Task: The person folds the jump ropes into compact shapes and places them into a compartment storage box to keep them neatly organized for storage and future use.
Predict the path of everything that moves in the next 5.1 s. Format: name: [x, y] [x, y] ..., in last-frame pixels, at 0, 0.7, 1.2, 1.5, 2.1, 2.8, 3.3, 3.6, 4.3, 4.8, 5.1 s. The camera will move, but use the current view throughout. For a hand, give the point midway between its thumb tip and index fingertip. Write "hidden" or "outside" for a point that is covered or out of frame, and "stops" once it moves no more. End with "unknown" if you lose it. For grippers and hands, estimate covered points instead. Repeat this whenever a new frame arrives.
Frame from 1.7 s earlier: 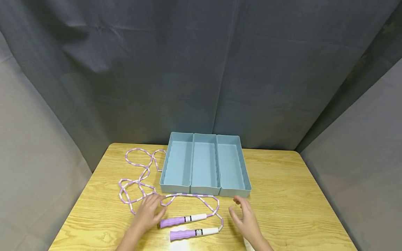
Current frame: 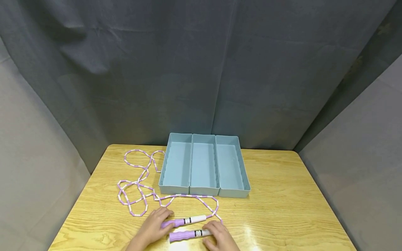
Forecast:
purple and white beaded jump rope: [185, 222] [185, 222] [186, 221] [189, 220] [190, 211] [193, 211] [194, 215] [194, 215] [194, 213] stops
left hand: [181, 217] [184, 220] [184, 220] [185, 221] [187, 213] [192, 216] [192, 226] stops
right hand: [209, 231] [208, 229] [209, 229] [211, 224] [213, 215] [212, 209] [212, 208] [213, 209] [212, 204] [219, 192] [217, 191]

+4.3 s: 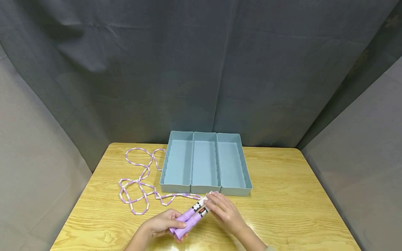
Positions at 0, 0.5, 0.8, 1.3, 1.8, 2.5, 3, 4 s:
purple and white beaded jump rope: [195, 212] [195, 212] [196, 211] [196, 205] [196, 196] [195, 180] [191, 172] [185, 164]
left hand: [193, 224] [193, 225] [193, 224] [194, 218] [197, 208] [197, 194] [194, 186] [192, 177]
right hand: [213, 203] [220, 191] [218, 190] [213, 190] [209, 190] [206, 189] [207, 188] [211, 190]

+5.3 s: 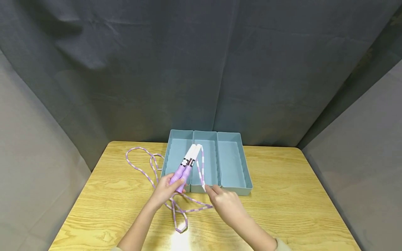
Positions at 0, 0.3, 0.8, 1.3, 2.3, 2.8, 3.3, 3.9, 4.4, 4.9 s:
purple and white beaded jump rope: [186, 167] [189, 169] [193, 178] [195, 194] stops
left hand: [190, 178] [192, 180] [195, 188] [196, 199] stops
right hand: [213, 188] [212, 191] [213, 190] [207, 191] [202, 183] [203, 186] [204, 187] [206, 186] [205, 190] [205, 192]

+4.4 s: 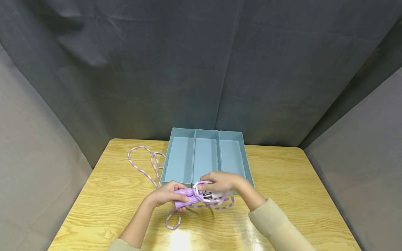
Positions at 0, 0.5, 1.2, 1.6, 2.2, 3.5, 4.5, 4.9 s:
purple and white beaded jump rope: [197, 195] [196, 195] [196, 197] [196, 198] [193, 200] [190, 199] [192, 182] [189, 176]
left hand: [196, 197] [196, 198] [196, 197] [198, 198] [196, 199] [191, 198] [192, 184] [191, 178]
right hand: [207, 189] [206, 191] [205, 192] [205, 193] [206, 192] [218, 183] unknown

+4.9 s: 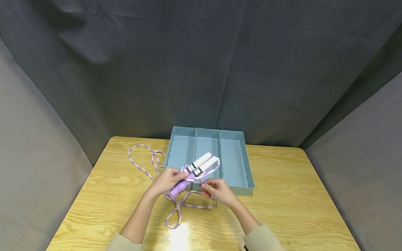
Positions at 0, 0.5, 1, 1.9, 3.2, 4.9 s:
purple and white beaded jump rope: [190, 175] [189, 172] [187, 173] [186, 174] [195, 203] [193, 183]
left hand: [192, 177] [190, 175] [187, 175] [186, 177] [191, 198] [193, 184]
right hand: [208, 186] [205, 191] [205, 195] [215, 186] [210, 185] [208, 183]

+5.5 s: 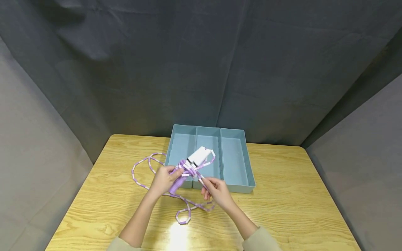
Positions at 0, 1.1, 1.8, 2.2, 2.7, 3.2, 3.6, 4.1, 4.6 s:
purple and white beaded jump rope: [188, 169] [187, 170] [191, 183] [192, 192] [191, 194] [195, 201] [196, 197] [194, 180] [189, 167]
left hand: [185, 173] [186, 174] [187, 183] [187, 189] [184, 189] [190, 197] [193, 195] [192, 182] [187, 173]
right hand: [207, 180] [217, 180] [212, 184] [211, 184] [212, 181] [206, 183] [205, 176] [209, 182] [208, 181]

